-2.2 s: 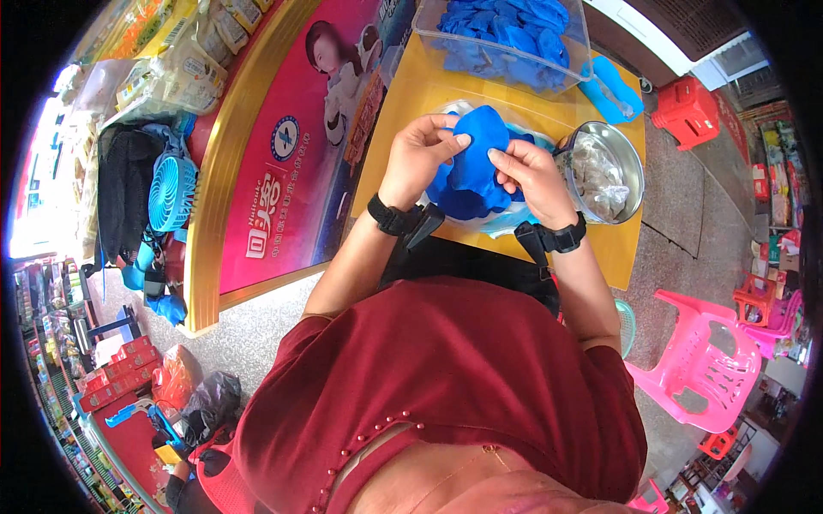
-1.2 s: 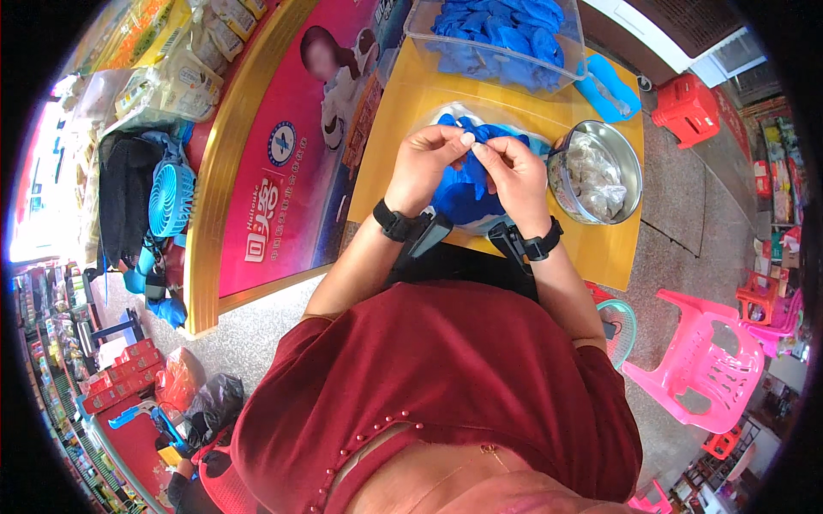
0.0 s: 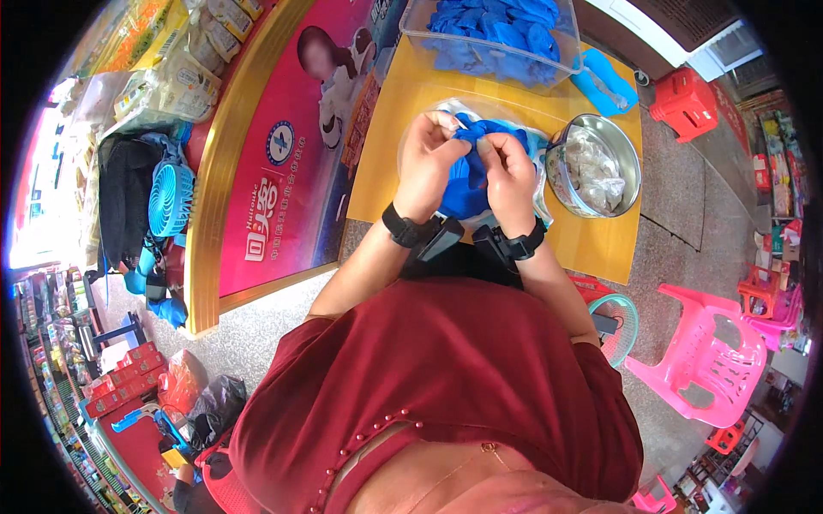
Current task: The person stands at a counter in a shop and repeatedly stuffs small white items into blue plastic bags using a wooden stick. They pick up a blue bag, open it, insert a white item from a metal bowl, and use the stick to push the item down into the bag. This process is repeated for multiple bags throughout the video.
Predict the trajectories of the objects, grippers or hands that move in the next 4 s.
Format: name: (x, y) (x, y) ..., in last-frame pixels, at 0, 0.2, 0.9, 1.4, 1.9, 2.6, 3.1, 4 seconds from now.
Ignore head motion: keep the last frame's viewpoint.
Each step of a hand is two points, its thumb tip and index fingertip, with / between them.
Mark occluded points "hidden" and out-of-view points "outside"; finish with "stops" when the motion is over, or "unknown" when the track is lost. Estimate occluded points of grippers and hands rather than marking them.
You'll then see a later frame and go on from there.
left hand: (463, 143)/(456, 125) (455, 138)/(446, 116) (459, 134)/(459, 120) (467, 162)/(466, 133) (451, 145)/(447, 120) (458, 149)/(441, 117) (464, 157)/(460, 134) (460, 143)/(458, 127)
right hand: (479, 146)/(479, 149) (472, 154)/(472, 155) (474, 169)/(468, 147) (481, 163)/(478, 155) (462, 170)/(466, 171) (474, 162)/(479, 166) (493, 150)/(492, 158) (475, 166)/(481, 158)

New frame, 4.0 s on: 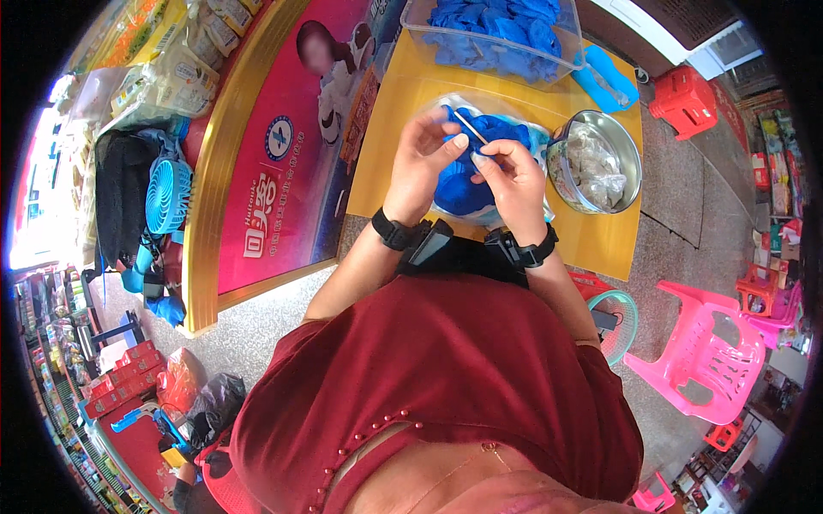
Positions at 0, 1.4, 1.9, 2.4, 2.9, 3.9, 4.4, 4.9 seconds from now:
blue fabric pouch: (471, 152) (432, 140) (439, 131) (443, 132) (448, 140) (441, 147) (455, 149) (450, 142)
wooden stick: (471, 127) (470, 169) (471, 165) (473, 165) (466, 173) (465, 178) (472, 181) (485, 174)
left hand: (461, 138)/(459, 121) (426, 117)/(439, 114) (455, 133)/(475, 152) (455, 124)/(459, 124) (438, 125)/(459, 128) (426, 109)/(441, 130) (438, 114)/(460, 125) (432, 120)/(449, 130)
right hand: (476, 161)/(482, 153) (501, 192)/(496, 185) (478, 177)/(473, 165) (482, 177)/(474, 172) (474, 186)/(459, 191) (477, 183)/(462, 185) (482, 181)/(465, 188) (495, 184)/(486, 177)

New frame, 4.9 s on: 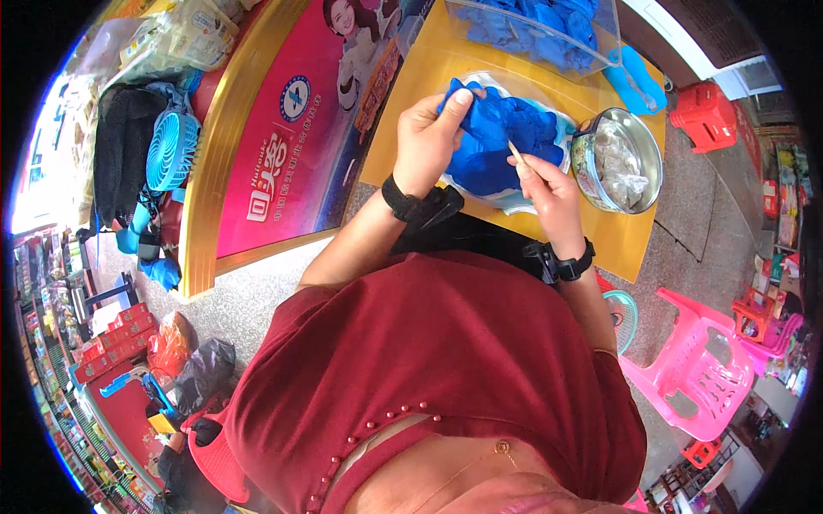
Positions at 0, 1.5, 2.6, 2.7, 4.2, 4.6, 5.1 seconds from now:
blue fabric pouch: (481, 118) (485, 150) (469, 133) (477, 140) (486, 142) (488, 135) (497, 130)
wooden stick: (517, 155) (511, 158) (499, 162) (502, 163) (511, 161) (506, 165) (520, 168)
left hand: (465, 94)/(481, 106) (488, 132)/(483, 139) (477, 110)/(485, 119) (482, 114)/(490, 123) (488, 114)/(503, 118) (484, 101)/(502, 109) (495, 97)/(505, 98)
right hand: (521, 168)/(511, 160) (515, 172)/(507, 165) (511, 182)/(499, 178) (511, 178)/(499, 175) (519, 178)/(514, 170) (516, 176)/(496, 181) (525, 178)/(507, 176)

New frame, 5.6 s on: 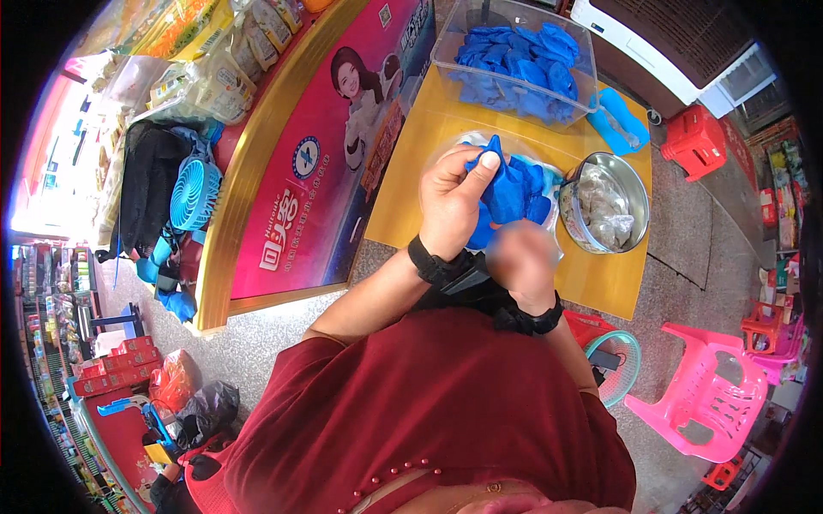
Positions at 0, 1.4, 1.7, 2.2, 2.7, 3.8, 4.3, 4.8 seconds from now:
blue fabric pouch: (502, 188) (495, 183) (500, 186) (470, 170) (484, 180) (506, 180) (539, 189) (545, 204)
wooden stick: hidden (516, 214) (512, 208) (505, 198) hidden hidden hidden hidden
left hand: (490, 157)/(500, 163) (490, 149)/(495, 146) (493, 154)/(503, 158) (452, 130)/(472, 133) (485, 168)/(490, 173) (495, 173)/(498, 176) (520, 204)/(522, 194) (531, 205)/(534, 198)
right hand: (511, 227)/(495, 227) (518, 220)/(502, 218) (506, 222)/(490, 222) (515, 214)/(503, 213) (492, 177)/(495, 165) (531, 191)/(523, 196) (522, 210)/(520, 211) (548, 219)/(544, 222)

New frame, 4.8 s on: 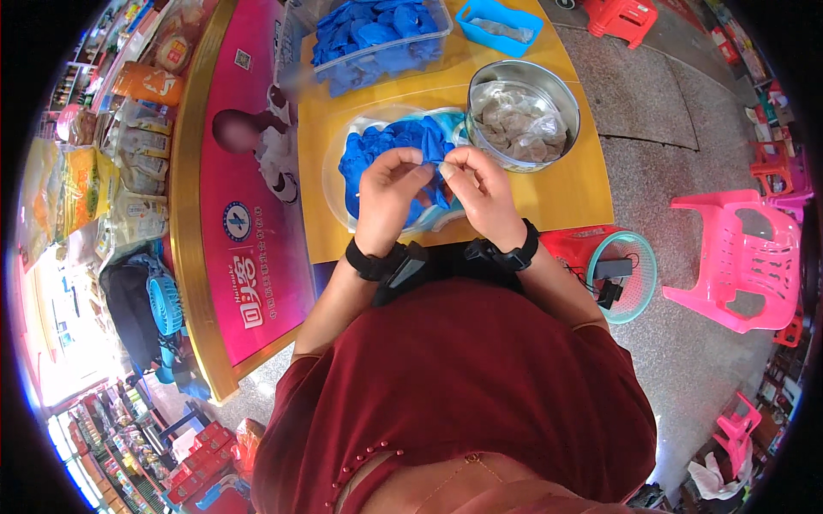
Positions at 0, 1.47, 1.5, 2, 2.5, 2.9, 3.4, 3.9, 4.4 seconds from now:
blue fabric pouch: (435, 157) (386, 140) stops
small clear bag of whitish pieces: hidden (483, 139) (467, 148) (404, 165) (411, 168) (417, 166) (404, 176) (414, 177) (412, 178)
left hand: (425, 164)/(427, 154) (392, 151)/(391, 154) (392, 150)/(390, 152) (380, 165)/(378, 153) (383, 161)/(384, 154) (390, 162)/(388, 153) (379, 163)/(376, 151) (386, 170)/(384, 159) (391, 166)/(388, 159)
right hand: (444, 171)/(444, 174) (484, 134)/(473, 128) (465, 140)/(453, 136) (390, 161)/(398, 146) (399, 164)/(398, 164) (412, 164)/(423, 164) (405, 162)/(399, 162) stops

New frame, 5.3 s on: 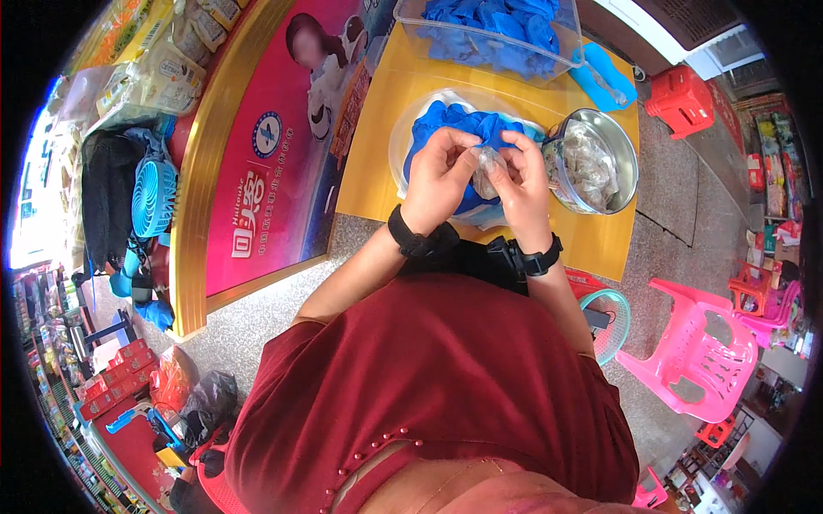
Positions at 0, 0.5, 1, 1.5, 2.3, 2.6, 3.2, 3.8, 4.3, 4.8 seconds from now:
blue fabric pouch: (486, 127) (486, 127) (486, 127) (486, 127) (486, 127) (486, 127) (470, 145) (473, 153) (489, 161) (469, 172)
small clear bag of whitish pieces: (487, 172) (501, 178) (503, 169) (497, 165) (493, 177) (500, 173) (494, 168) (494, 173) (508, 177) (500, 172)
left hand: (475, 153)/(473, 145) (487, 165)/(484, 156) (481, 156)/(481, 149) (478, 163)/(481, 156) (480, 168)/(486, 153) (478, 163)/(477, 136) (478, 149)/(479, 147) (479, 143)/(492, 153) (500, 172)/(495, 171) (474, 142)/(481, 169)
right hand: (490, 161)/(495, 146) (505, 159)/(502, 148) (495, 175)/(503, 156) (495, 163)/(496, 151) (496, 166)/(493, 152) (496, 161)/(498, 152) (493, 174)/(491, 152) (495, 170)/(491, 160) (499, 162)/(501, 155) (489, 178)/(489, 158)

